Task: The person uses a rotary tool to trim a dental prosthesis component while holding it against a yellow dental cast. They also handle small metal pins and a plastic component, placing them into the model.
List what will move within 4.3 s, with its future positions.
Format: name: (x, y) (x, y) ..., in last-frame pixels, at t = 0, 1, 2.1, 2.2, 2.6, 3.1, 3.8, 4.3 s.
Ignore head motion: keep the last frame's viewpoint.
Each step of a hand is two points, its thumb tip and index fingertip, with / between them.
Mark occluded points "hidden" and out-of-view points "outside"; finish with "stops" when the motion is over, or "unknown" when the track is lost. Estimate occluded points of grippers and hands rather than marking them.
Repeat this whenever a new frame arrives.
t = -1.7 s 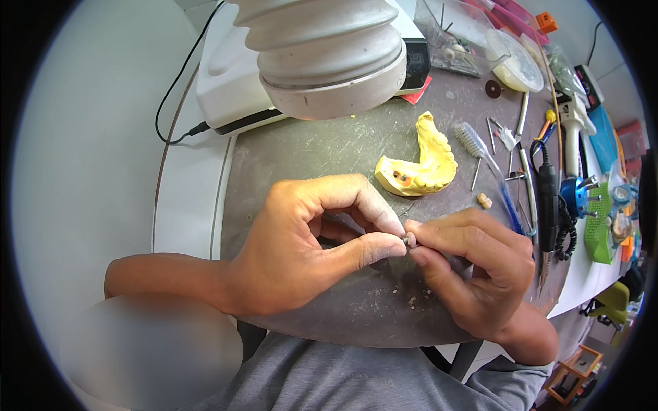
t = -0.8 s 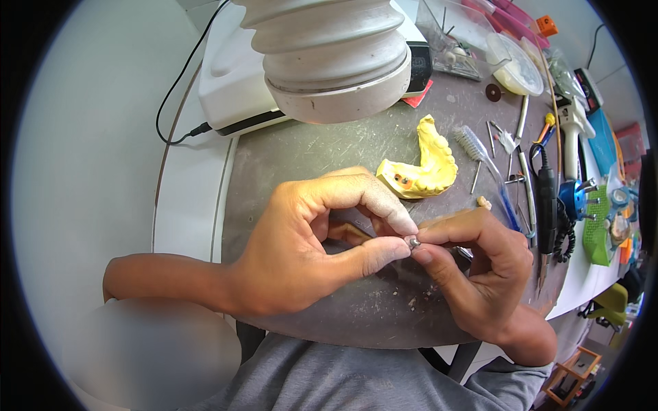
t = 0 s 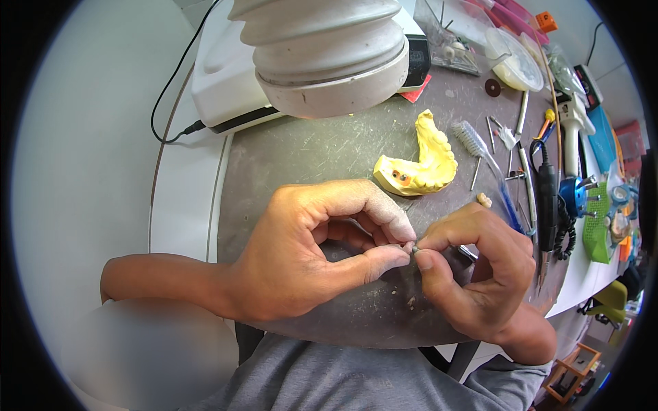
small metal implant abutment: (415, 249) (416, 246) (416, 249) (416, 249) (417, 246) (428, 238) (424, 243) (418, 246)
left hand: (390, 264)/(396, 240) (389, 259)/(398, 241) (388, 261)/(394, 241) (388, 260)/(395, 239) (387, 256)/(402, 228) (388, 239)/(401, 223) (390, 249)/(402, 228) (391, 256)/(408, 232)
right hand: (417, 253)/(429, 245) (416, 251)/(428, 244) (416, 253)/(428, 246) (415, 255)/(430, 248) (422, 254)/(438, 249) (439, 246)/(452, 238) (434, 252)/(447, 240) (420, 250)/(436, 245)

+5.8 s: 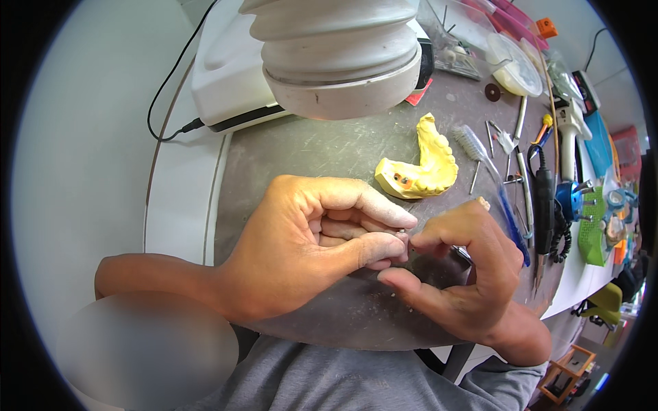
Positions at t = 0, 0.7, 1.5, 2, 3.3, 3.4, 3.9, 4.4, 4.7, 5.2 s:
pink artificial gum piece: (402, 236) (412, 242) (414, 227) (392, 304) stops
small metal implant abutment: (402, 231) (412, 241) (405, 226) (406, 210) (407, 176) (408, 179) (408, 184) stops
left hand: (388, 247)/(403, 223) (393, 244)/(398, 235) (399, 241)/(393, 236) (395, 216)/(399, 220) (374, 196)/(385, 166) (374, 195)/(383, 167) (379, 195)/(384, 169) (381, 198)/(380, 172) stops
right hand: (388, 270)/(422, 241) (412, 248)/(423, 234) (414, 244)/(424, 231) (430, 234)/(436, 218) (433, 174)/(430, 169) (433, 176)/(431, 172) (434, 183)/(434, 177) (438, 185)/(440, 184) (437, 186)/(439, 185) (436, 189)/(435, 184)

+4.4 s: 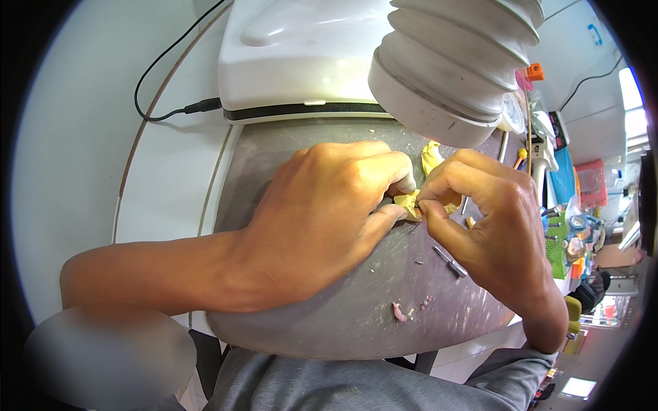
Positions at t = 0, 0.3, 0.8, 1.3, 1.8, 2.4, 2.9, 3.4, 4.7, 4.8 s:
ivory dental crown: (471, 222) (471, 222) (471, 222) (471, 222) (471, 222) (471, 222) hidden hidden (435, 190) (421, 191)
right hand: (442, 204)/(445, 204) (440, 205)/(444, 204) (440, 207)/(440, 204) (443, 207)/(443, 202) (440, 208)/(444, 203) (437, 209)/(439, 202) (429, 207)/(441, 201) (431, 206)/(440, 200) (451, 201)/(449, 185) (441, 198)/(439, 184)

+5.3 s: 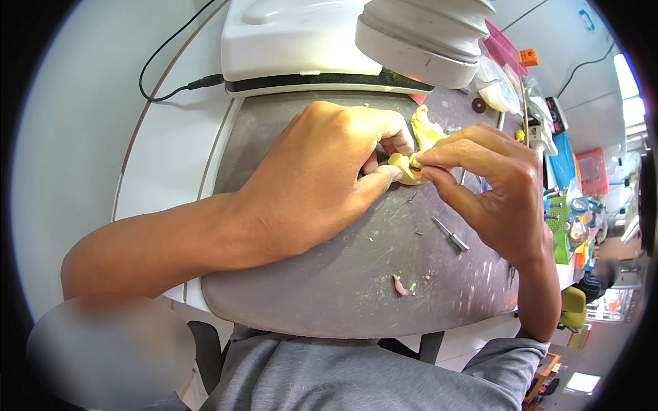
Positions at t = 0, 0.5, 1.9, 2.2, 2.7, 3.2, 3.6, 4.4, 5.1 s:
pink artificial gum piece: (400, 287) (400, 287) (400, 287) (400, 287) (412, 226) (420, 162) (420, 166) (420, 168) (424, 175)
ivory dental crown: (415, 161) (419, 164) (463, 186) (460, 201) stops
left hand: (382, 173)/(393, 153) (377, 170)/(393, 151) (387, 172)/(407, 156) (384, 168)/(406, 158) (374, 172)/(398, 145) (386, 173)/(394, 151) (392, 174)/(395, 151) (397, 174)/(397, 148) (391, 181)/(396, 161)
right hand: (438, 173)/(432, 157) (443, 174)/(438, 156) (474, 195)/(477, 183) (459, 233)/(466, 211) (433, 260)/(430, 248) (438, 161)/(438, 153) (436, 165)/(437, 157) (440, 169)/(437, 158) (439, 192)/(447, 167)

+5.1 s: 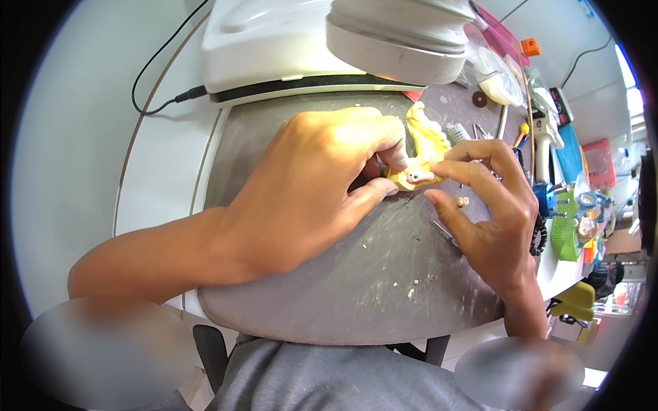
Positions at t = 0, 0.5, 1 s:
yellow dental cast: (428, 161) (424, 179) (428, 178)
pink artificial gum piece: (419, 177) (414, 196) (413, 201)
small metal implant abutment: (415, 177) (410, 195) (414, 202)
left hand: (384, 185)/(388, 164) (374, 207)/(391, 182) (378, 212)/(403, 182)
right hand: (437, 193)/(444, 168) (434, 208)/(440, 185) (426, 210)/(430, 195)

